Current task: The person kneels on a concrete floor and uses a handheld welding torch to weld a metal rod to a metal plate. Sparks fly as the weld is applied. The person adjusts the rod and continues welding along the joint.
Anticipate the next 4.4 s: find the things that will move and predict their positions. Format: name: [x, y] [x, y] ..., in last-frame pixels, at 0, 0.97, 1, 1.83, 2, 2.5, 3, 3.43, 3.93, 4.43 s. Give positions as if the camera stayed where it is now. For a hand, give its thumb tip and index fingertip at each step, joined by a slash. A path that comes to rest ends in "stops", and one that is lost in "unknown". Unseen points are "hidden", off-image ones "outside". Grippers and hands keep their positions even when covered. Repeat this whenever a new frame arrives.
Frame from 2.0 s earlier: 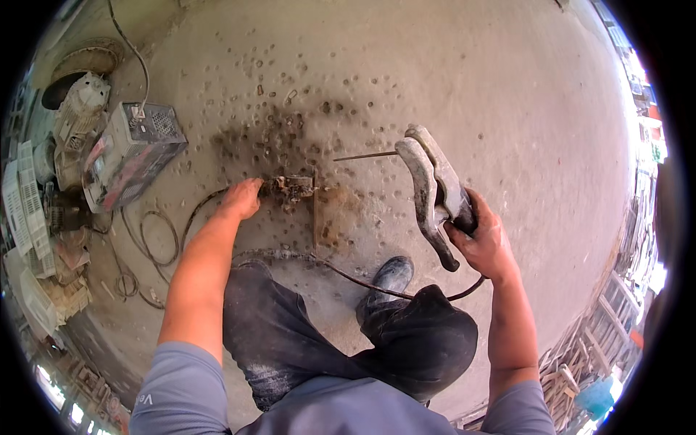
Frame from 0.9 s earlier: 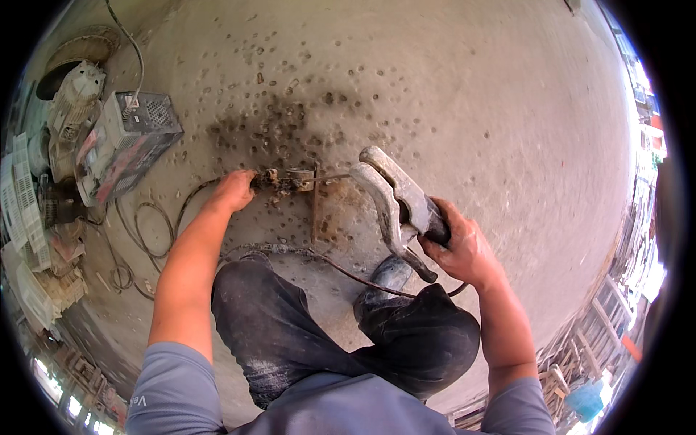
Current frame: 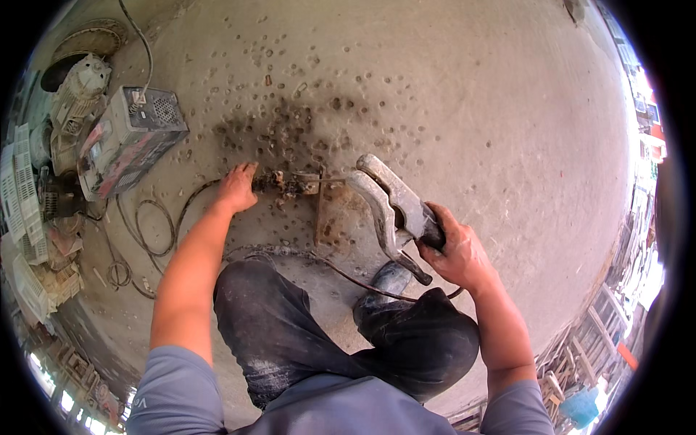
welding electrode holder with rod: [399, 212] [401, 221] [399, 223] [435, 196] [427, 202] [410, 209] [409, 212] [405, 213] [403, 209] [410, 213]
rusty ground clamp with metal plate: [276, 183] [276, 183] [276, 183] [276, 183] [276, 183] [276, 183] [296, 184] [295, 183] [308, 185] hidden
left hand: [256, 194]/[255, 163] [317, 206]/[305, 150] [317, 206]/[305, 150] [304, 205]/[292, 146] [297, 206]/[286, 148] [312, 202]/[298, 147] [290, 193]/[288, 172] [293, 198]/[290, 164] [313, 201]/[309, 161] [330, 199]/[325, 162]
right hand: [422, 245]/[427, 204] [425, 249]/[428, 211] [425, 250]/[428, 211] [437, 227]/[444, 198] [433, 235]/[442, 204] [424, 243]/[431, 208] [424, 247]/[432, 209] [423, 247]/[429, 211] [419, 244]/[424, 209] [428, 243]/[433, 207]

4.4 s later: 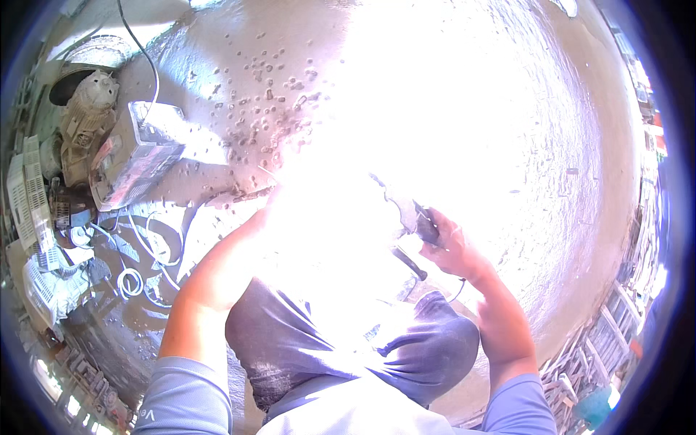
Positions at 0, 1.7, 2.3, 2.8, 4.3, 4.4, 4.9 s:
welding electrode holder with rod: [398, 214] [475, 175] [448, 191] [442, 196] [390, 210] [388, 209] [489, 197]
left hand: [322, 207]/[316, 171] [249, 177]/[237, 153] [272, 202]/[265, 194] [271, 200]/[266, 193] [315, 212]/[315, 175] [316, 213]/[315, 174] [212, 141]/[232, 157]
right hand: [418, 243]/[421, 207] [462, 211]/[471, 185] [447, 229]/[457, 201] [443, 233]/[456, 203] [410, 241]/[411, 207] [410, 240]/[410, 206] [479, 232]/[492, 205]

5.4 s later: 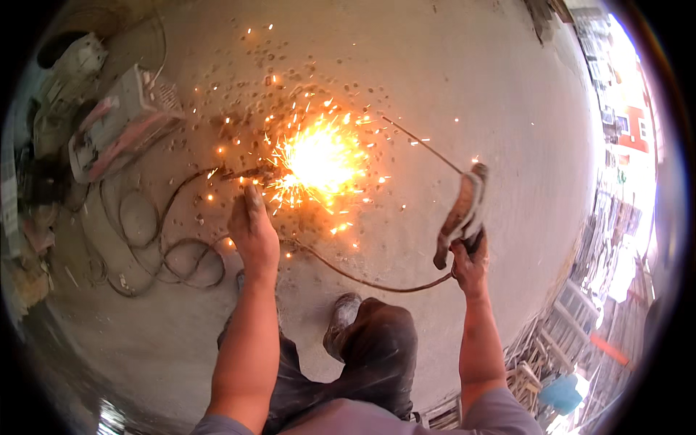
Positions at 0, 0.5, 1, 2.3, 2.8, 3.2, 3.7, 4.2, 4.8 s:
welding electrode holder with rod: [465, 213] [438, 219] [412, 203] [404, 189] [410, 202] [409, 204] [410, 205] [396, 203] [390, 208]
left hand: [246, 188]/[258, 205] [202, 244]/[210, 254] [228, 242]/[222, 243] [263, 169]/[254, 165] [259, 163]/[253, 155] [253, 163]/[250, 155] [257, 160]/[252, 149] [292, 167]/[282, 139] [311, 187]/[302, 145]
right hand: [450, 238]/[464, 218] [429, 242]/[441, 226] [407, 233]/[419, 211] [403, 222]/[418, 202] [408, 233]/[421, 214] [407, 235]/[419, 216] [406, 236]/[419, 218] [398, 229]/[408, 210] [391, 233]/[403, 216]

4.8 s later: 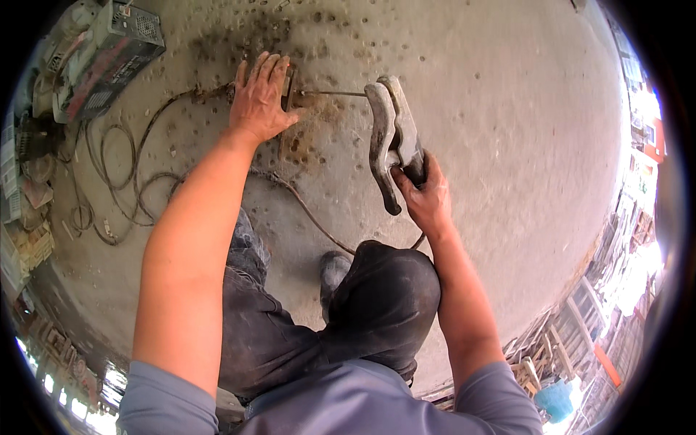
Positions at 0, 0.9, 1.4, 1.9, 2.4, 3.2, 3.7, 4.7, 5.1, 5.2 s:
left hand: [297, 107]/[285, 55] [318, 112]/[304, 60] [329, 113]/[318, 67] stops

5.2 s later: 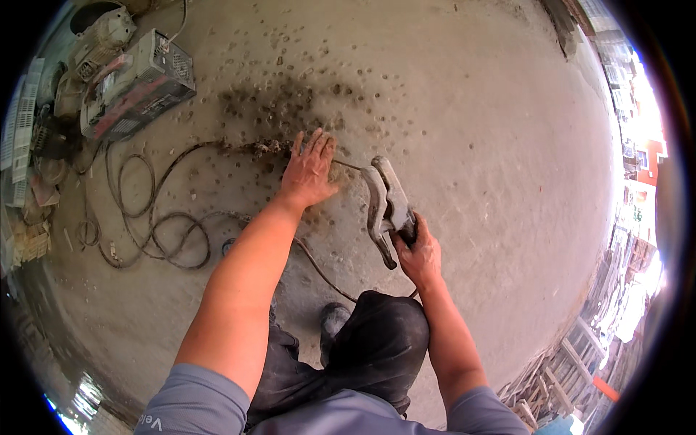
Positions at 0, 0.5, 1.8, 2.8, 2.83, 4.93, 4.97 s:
welding electrode holder with rod: [389, 207] [388, 206] [387, 206] [405, 205] [406, 206] [414, 204] [415, 204]
left hand: [339, 185]/[331, 137] [342, 184]/[333, 140] [333, 183]/[325, 133] [331, 170]/[317, 128] [330, 168]/[315, 127] [330, 177]/[325, 138] [331, 178]/[325, 138]
right hand: [392, 233]/[408, 211] [393, 235]/[408, 213] [395, 234]/[410, 211] [401, 232]/[420, 215] [402, 232]/[421, 215] [407, 232]/[421, 216] [408, 232]/[422, 217]

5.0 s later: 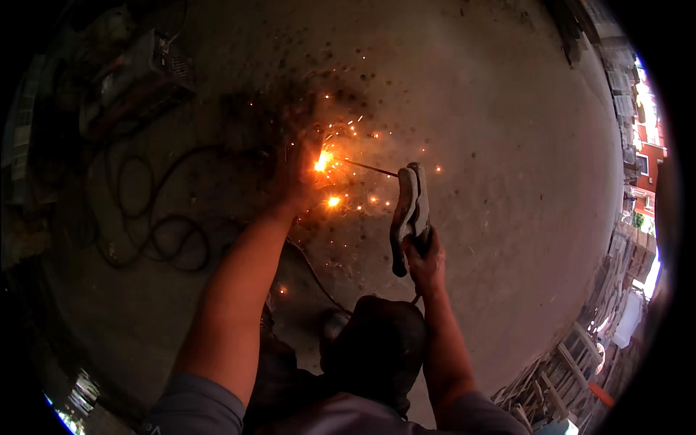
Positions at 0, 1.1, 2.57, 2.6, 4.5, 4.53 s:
welding electrode holder with rod: [411, 212] [397, 212] [408, 211] [409, 211] [394, 206] [396, 207]
left hand: [328, 183]/[322, 143] [340, 192]/[328, 146] [337, 189]/[327, 148] [334, 188]/[325, 147] [337, 195]/[329, 151] [338, 196]/[331, 150]
right hand: [403, 240]/[417, 225] [394, 239]/[409, 224] [402, 237]/[414, 225] [403, 236]/[414, 224] [396, 236]/[398, 224] [397, 237]/[400, 225]

